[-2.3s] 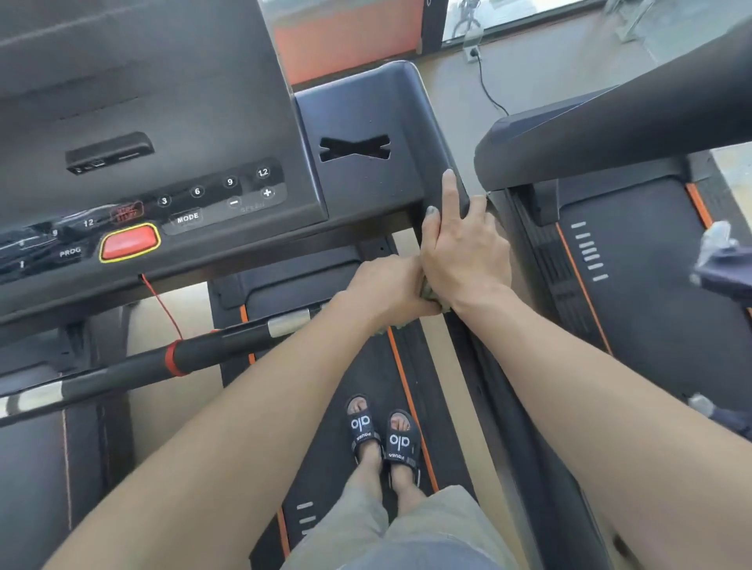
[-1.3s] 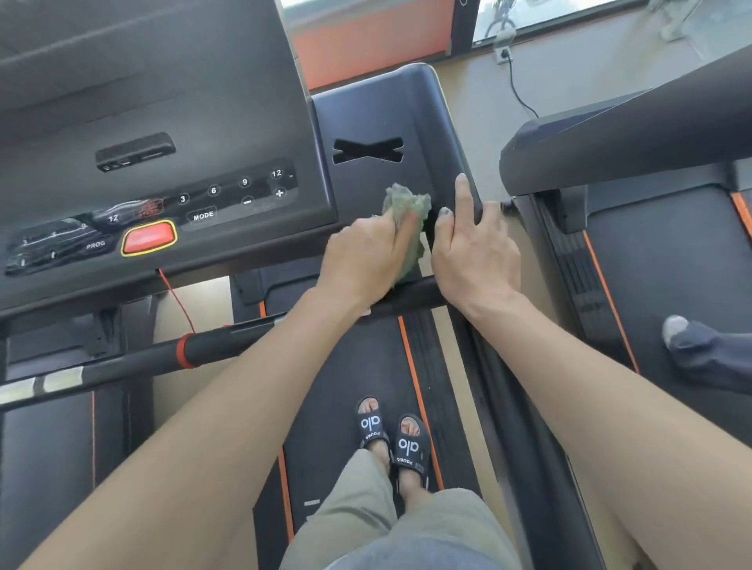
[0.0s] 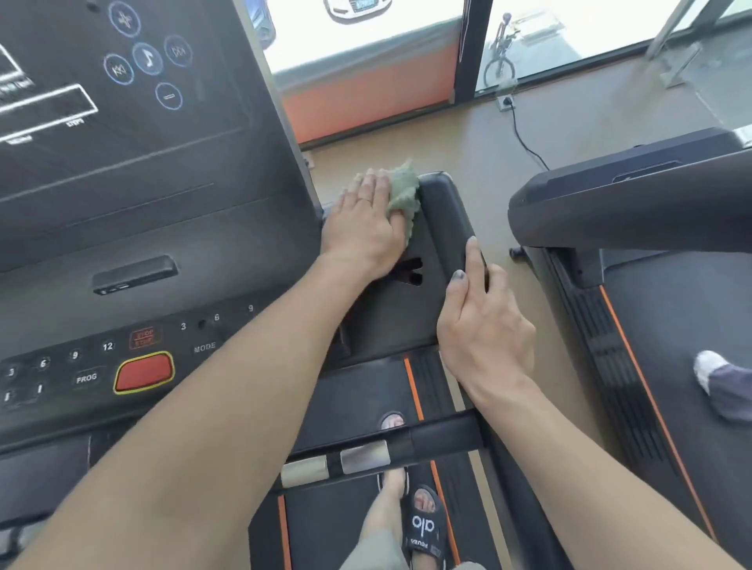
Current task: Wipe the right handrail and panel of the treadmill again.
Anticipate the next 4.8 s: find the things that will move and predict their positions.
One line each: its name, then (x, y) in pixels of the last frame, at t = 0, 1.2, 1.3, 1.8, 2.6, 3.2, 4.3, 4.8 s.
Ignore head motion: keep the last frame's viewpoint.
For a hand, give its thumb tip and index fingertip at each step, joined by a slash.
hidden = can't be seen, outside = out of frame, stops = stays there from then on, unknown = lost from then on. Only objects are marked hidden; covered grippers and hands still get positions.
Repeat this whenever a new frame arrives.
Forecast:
green cloth: (401, 194) (442, 280) (458, 274) (419, 339) (427, 319) hidden (538, 493) (520, 466)
left hand: (394, 207)/(379, 177) (452, 320)/(442, 263) (461, 310)/(449, 254) (377, 361)/(425, 345) (437, 356)/(423, 308) (419, 360)/(440, 350) outside/(571, 511) (538, 523)/(534, 448)
right hand: (463, 276)/(476, 237) (485, 264)/(472, 239) (492, 260)/(466, 258) (483, 285)/(485, 250) (527, 278)/(491, 273) (511, 300)/(474, 304) (609, 491)/(550, 470) (600, 489)/(551, 462)

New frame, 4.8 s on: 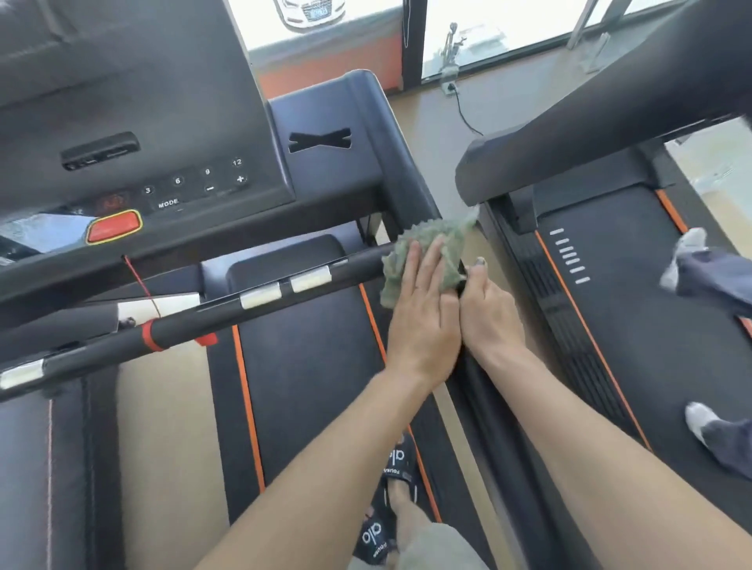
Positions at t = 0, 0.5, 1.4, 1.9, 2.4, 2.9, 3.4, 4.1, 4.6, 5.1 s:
green cloth: (425, 253) (404, 264) (536, 531) (497, 419) (521, 454) outside outside outside outside outside
left hand: (440, 289)/(436, 242) (424, 287)/(429, 271) outside/(576, 531) (513, 462)/(479, 403) (552, 483)/(571, 452) outside outside/(561, 566) (513, 535)/(559, 539) outside outside
right hand: (482, 258)/(459, 274) (471, 258)/(460, 263) (538, 401)/(498, 383) (547, 440)/(504, 449) (560, 437)/(509, 436) (566, 497)/(518, 494) (572, 497)/(526, 464) (602, 505)/(532, 473) (616, 508)/(557, 496) (610, 525)/(550, 502)

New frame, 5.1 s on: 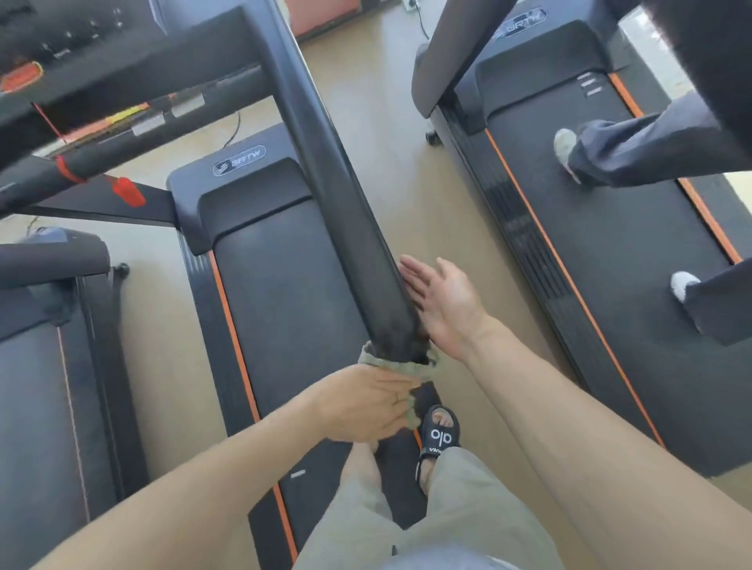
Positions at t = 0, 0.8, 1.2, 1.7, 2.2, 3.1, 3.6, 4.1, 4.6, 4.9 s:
green cloth: (402, 370) (359, 252) (370, 284) (369, 184) (365, 189) (316, 155) (295, 96) outside (307, 43) (330, 105)
left hand: (389, 411)/(389, 400) (393, 268)/(405, 266) (350, 247)/(357, 245) (319, 175)/(319, 186) (310, 175)/(322, 184) (302, 183)/(329, 192) (255, 20)/(253, 44) (253, 17)/(250, 39) (249, 14)/(249, 39) (273, 22)/(254, 12)
right hand: (435, 262)/(398, 261) (443, 229)/(430, 226) (386, 277)/(374, 242) (379, 210)/(365, 217) (380, 212)/(373, 200) (331, 186)/(326, 139) (307, 124)/(309, 84) outside/(259, 11) (311, 75)/(293, 100) (334, 124)/(321, 134)

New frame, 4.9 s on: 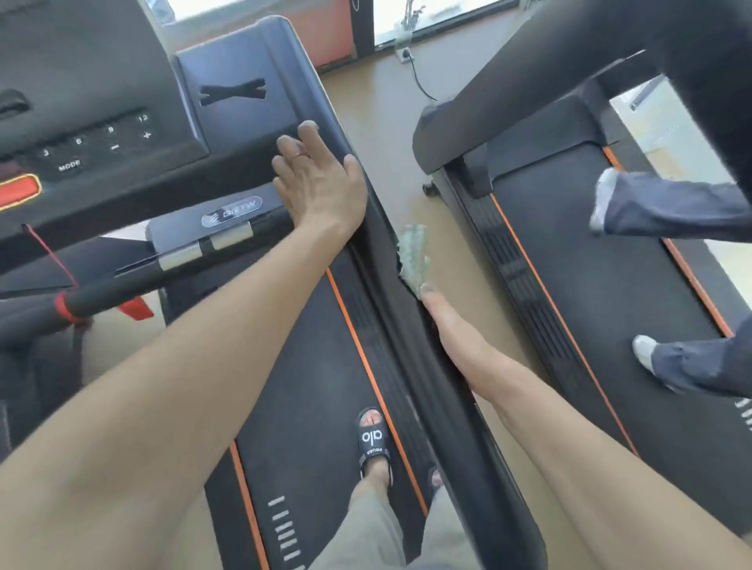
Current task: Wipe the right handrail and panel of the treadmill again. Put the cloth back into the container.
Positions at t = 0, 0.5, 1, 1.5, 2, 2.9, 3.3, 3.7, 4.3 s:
green cloth: (412, 259) (524, 535) (468, 381) (484, 440) outside outside outside outside outside
left hand: (344, 160)/(318, 144) (437, 347)/(400, 307) (439, 350)/(404, 311) (430, 368)/(415, 330) outside outside outside outside outside
right hand: (422, 287)/(395, 285) outside/(526, 543) (471, 412)/(459, 363) (511, 471)/(484, 456) outside outside outside outside outside

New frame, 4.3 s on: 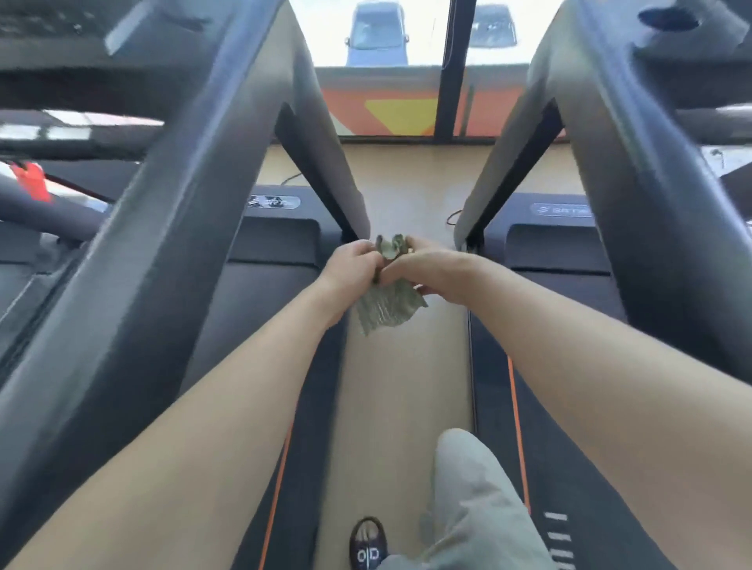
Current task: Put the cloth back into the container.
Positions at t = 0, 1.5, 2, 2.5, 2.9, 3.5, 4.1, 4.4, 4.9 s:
green cloth: (389, 290) (377, 5) outside outside outside outside outside outside outside
left hand: (382, 264)/(390, 267) (366, 3)/(363, 10) outside outside outside outside outside outside outside
right hand: (379, 281)/(375, 261) outside outside outside outside outside outside outside outside

